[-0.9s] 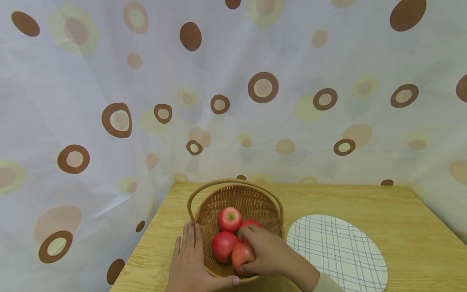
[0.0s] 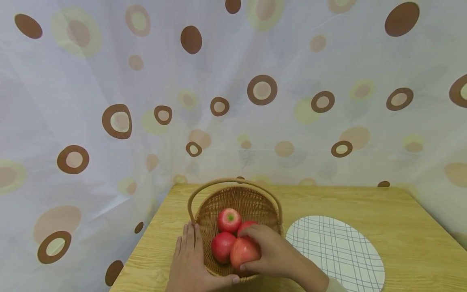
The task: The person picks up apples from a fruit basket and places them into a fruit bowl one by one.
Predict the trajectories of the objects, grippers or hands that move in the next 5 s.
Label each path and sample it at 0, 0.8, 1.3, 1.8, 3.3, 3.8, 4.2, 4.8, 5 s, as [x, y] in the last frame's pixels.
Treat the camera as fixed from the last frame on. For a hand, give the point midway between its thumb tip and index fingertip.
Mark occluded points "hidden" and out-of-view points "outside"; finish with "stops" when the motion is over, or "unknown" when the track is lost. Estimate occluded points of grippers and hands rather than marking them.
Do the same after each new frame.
orange-red apple: [245, 255] [263, 246] [277, 243] [292, 245] [334, 230] stops
right hand: [244, 249] [262, 238] [277, 234] [292, 235] [334, 220] [337, 221] [337, 221] stops

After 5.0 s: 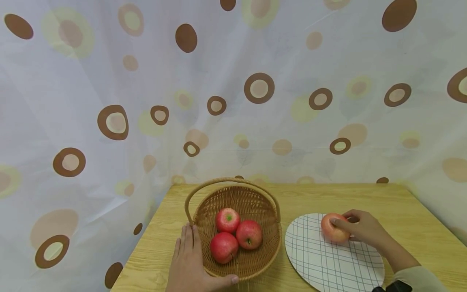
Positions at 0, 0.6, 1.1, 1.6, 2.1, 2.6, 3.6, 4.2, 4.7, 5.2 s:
right hand: [337, 215] [343, 212] [337, 207] [320, 210] [305, 218] [290, 225] [267, 236] [255, 238] [251, 236] [251, 231]

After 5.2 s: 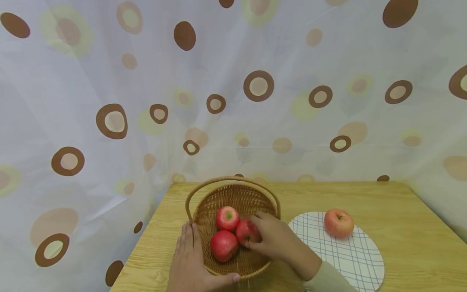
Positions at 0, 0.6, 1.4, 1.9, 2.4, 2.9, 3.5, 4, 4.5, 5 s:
red apple: [249, 232] [248, 232] [248, 233] [250, 235] [250, 232] [252, 232] [262, 232] [277, 234] [296, 228] [303, 226]
right hand: [251, 230] [249, 228] [249, 230] [251, 229] [250, 224] [255, 224] [265, 228] [282, 227] [301, 221] [306, 214]

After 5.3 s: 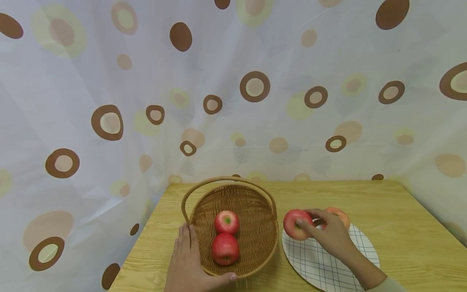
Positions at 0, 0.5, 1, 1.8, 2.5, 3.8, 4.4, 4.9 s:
right hand: [302, 212] [302, 215] [302, 217] [314, 215] [311, 220] [286, 226] [264, 238] [249, 240]

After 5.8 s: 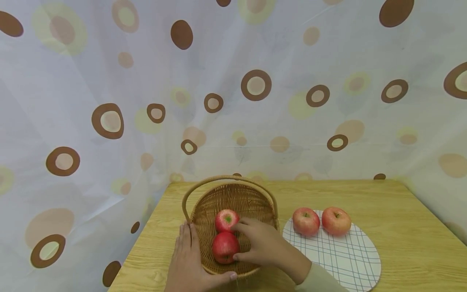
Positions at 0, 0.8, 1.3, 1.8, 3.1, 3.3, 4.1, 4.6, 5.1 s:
deep red apple: [225, 247] [226, 247] [226, 248] [226, 250] [233, 251] [237, 247] [250, 236] [264, 230] [287, 235]
right hand: [237, 239] [228, 242] [228, 242] [227, 243] [234, 242] [237, 240] [253, 229] [268, 223] [293, 226]

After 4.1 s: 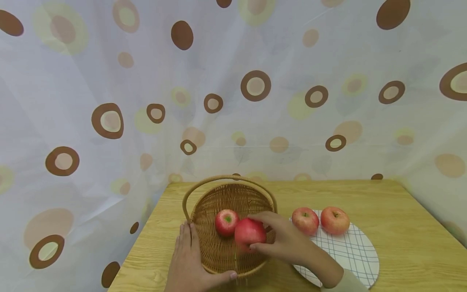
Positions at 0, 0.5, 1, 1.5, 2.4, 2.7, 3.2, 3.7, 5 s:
deep red apple: [250, 235] [264, 230] [286, 234] [307, 236] [334, 247] [338, 248] [341, 252] [344, 252] [349, 246]
right hand: [253, 229] [268, 223] [293, 225] [313, 226] [338, 235] [343, 236] [346, 240] [349, 239] [343, 229]

